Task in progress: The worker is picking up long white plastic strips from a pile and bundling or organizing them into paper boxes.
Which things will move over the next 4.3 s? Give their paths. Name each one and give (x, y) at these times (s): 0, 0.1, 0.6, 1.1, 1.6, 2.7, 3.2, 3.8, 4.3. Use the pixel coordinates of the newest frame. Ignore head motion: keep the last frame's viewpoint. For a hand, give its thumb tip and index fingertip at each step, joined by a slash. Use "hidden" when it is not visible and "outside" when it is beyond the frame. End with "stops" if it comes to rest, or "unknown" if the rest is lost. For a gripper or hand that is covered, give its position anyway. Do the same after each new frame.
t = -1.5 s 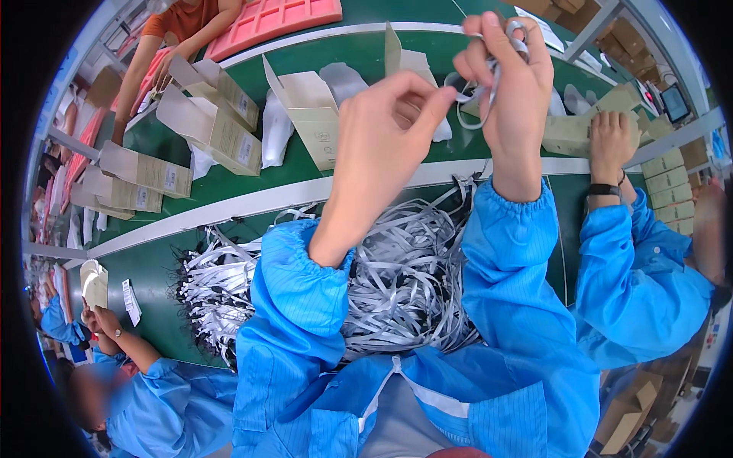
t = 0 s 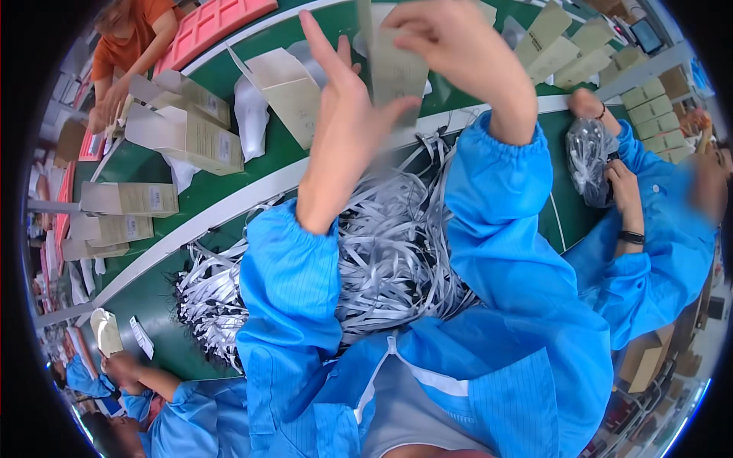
white lanyard strap: hidden hidden hidden (370, 125) (415, 89) hidden (470, 92) (370, 57) hidden
open beige paper box: (397, 60) (401, 56) (388, 2) stops
open beige paper box: (286, 92) (286, 92) (286, 92) (286, 92) (286, 92) (286, 92) (286, 92) (350, 46) (370, 53)
left hand: (401, 96)/(334, 33) (388, 120)/(358, 67) (373, 166)/(371, 163) (299, 97)/(310, 74) (326, 172)/(315, 146) (393, 117)/(388, 140) (451, 123)/(448, 110) (413, 85)/(342, 39) (402, 95)/(330, 48)
right hand: (390, 48)/(386, 37) (412, 38)/(409, 28) (426, 16)/outside (342, 184)/(303, 191) outside/(408, 15) (363, 187)/(370, 173) (517, 8)/(458, 45) (388, 17)/(361, 24) (410, 58)/(399, 37)

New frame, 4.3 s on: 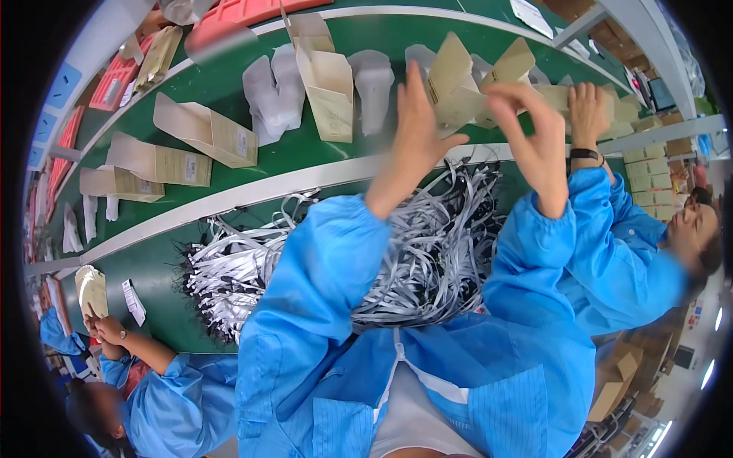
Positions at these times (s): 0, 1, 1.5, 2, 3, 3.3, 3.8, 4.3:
white lanyard strap: hidden (497, 219) (377, 203) (460, 117) (407, 133) (415, 13) hidden hidden
open beige paper box: (456, 92) (420, 89) stops
left hand: (461, 128)/(419, 72) (460, 221)/(468, 212) (367, 249)/(297, 99) (420, 149)/(441, 167) (365, 92)/(395, 107) (393, 187)/(385, 177) (391, 194)/(392, 183) (391, 155)/(390, 147)
right hand: (493, 111)/(486, 91) (457, 239)/(429, 145) (401, 208)/(406, 199) (527, 124)/(518, 120) (450, 121)/(439, 113) (451, 6)/outside (426, 21)/(414, 7) (374, 205)/(328, 148)

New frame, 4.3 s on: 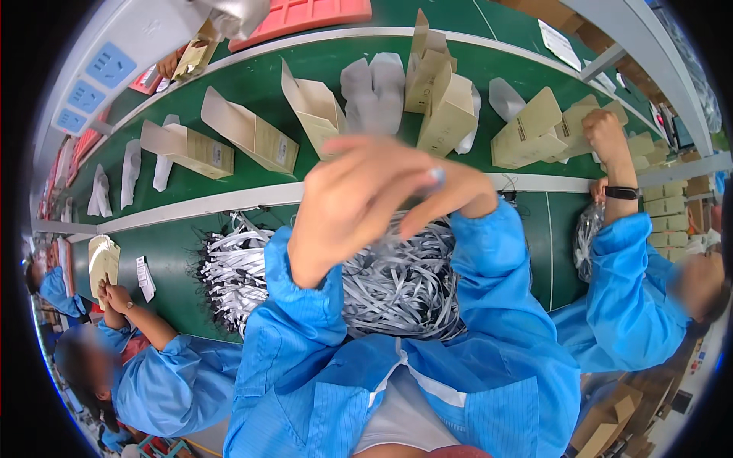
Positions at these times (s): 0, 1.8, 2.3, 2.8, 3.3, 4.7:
white lanyard strap: (433, 180) (451, 166) (564, 147) (523, 103) (527, 97) (525, 105)
open beige paper box: (447, 117) (447, 117) (447, 117) (447, 117) (494, 125) (512, 115)
left hand: (416, 175)/(416, 167) (438, 109)/(446, 122) (469, 183)/(459, 181) (443, 206)/(430, 195) (439, 200)/(425, 191) (537, 142)/(495, 74)
right hand: (394, 221)/(355, 160) (443, 111)/(452, 145) (612, 90)/(585, 85) (556, 48)/(533, 57) (537, 76)/(525, 80) (537, 104)/(534, 94)

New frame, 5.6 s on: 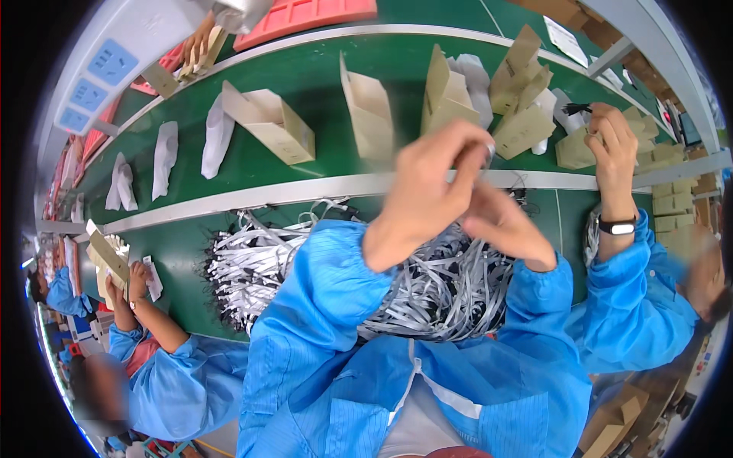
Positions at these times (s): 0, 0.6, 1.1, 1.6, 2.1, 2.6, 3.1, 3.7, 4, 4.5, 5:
white lanyard strap: (486, 158) (505, 156) (556, 194) (462, 174) (555, 136) (511, 89) hidden hidden hidden hidden hidden
open beige paper box: (447, 101) (447, 101) (447, 101) (447, 101) (447, 101) (486, 120) (486, 112) (513, 134) stops
left hand: (472, 149)/(480, 143) (378, 224)/(378, 212) (501, 197)/(500, 145) (452, 158)/(456, 111) (481, 219)/(485, 202) (489, 232)/(488, 229) stops
right hand: (466, 225)/(460, 213) (607, 118)/(572, 126) (642, 171)/(630, 115) (461, 191)/(453, 179) (578, 98)/(567, 99) (511, 87)/(501, 73) (523, 94)/(512, 49) (580, 289)/(550, 282) (473, 328)/(472, 317) (466, 309)/(460, 296) (483, 333)/(477, 324)

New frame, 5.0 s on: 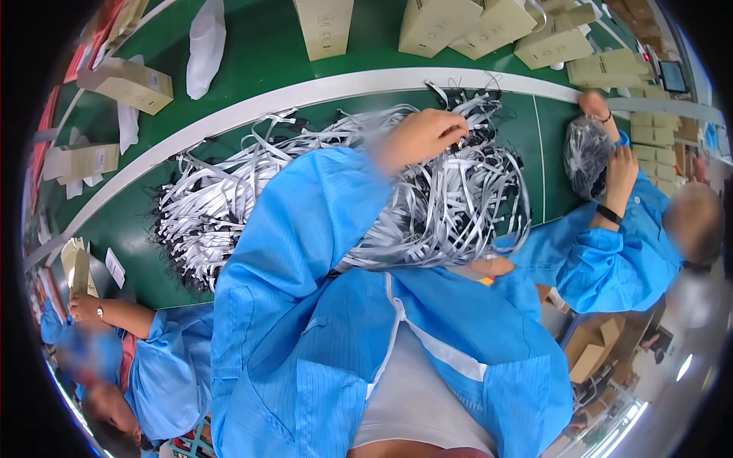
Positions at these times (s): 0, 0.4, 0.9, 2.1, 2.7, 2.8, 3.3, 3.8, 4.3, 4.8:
white lanyard strap: hidden hidden hidden (462, 35) (425, 54) (430, 55) (538, 49) (595, 10) (532, 4) hidden
bunch of white lanyard straps: (481, 229) (485, 203) (472, 142) hidden hidden hidden hidden hidden hidden hidden
open beige paper box: (435, 23) (435, 23) (435, 23) (435, 23) (435, 23) (435, 23) (435, 23) (525, 12) (524, 5) (510, 17)
left hand: (463, 134)/(464, 132) (471, 161)/(471, 121) (433, 193)/(432, 158) (351, 83)/(348, 72) (426, 36)/(405, 11) (427, 41)/(404, 14) (481, 97)/(475, 54) (518, 51)/outside (517, 48)/outside (440, 117)/(436, 87)
right hand: (463, 251)/(455, 242) (515, 201)/(514, 189) (507, 145)/(507, 115) outside (430, 54)/(426, 66) (444, 46)/(429, 62) outside/(565, 15) (658, 25)/(636, 29) outside (477, 74)/(481, 75)

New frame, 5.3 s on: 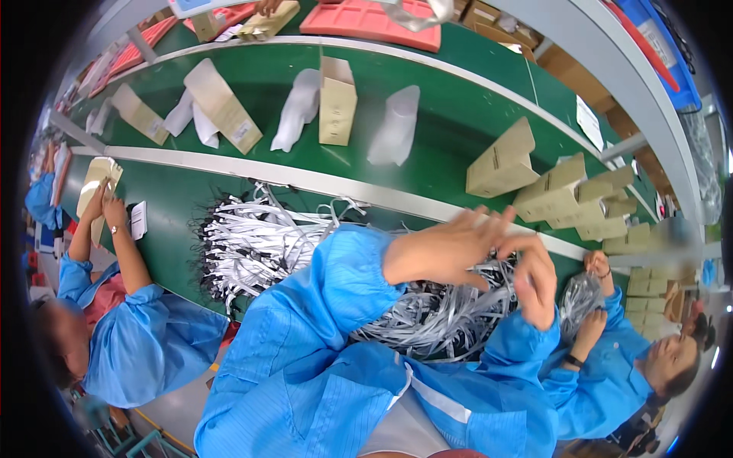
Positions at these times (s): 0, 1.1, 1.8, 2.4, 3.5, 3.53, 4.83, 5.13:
white lanyard strap: (504, 254) (524, 164) (467, 169) (520, 221) (440, 182) (442, 183) (594, 201) (591, 177)
left hand: (490, 275)/(510, 227) (466, 145)/(446, 178) (412, 161)/(393, 142) (509, 260)/(501, 270) (379, 104)/(407, 125) (379, 104)/(407, 125) (492, 174)/(498, 184) (454, 223)/(464, 209)
right hand: (516, 275)/(522, 276) (627, 231)/(602, 194) (463, 188)/(478, 146) (539, 201)/(568, 160) (441, 214)/(439, 186) (439, 224)/(431, 197) (621, 192)/(623, 181) (610, 172)/(610, 161)

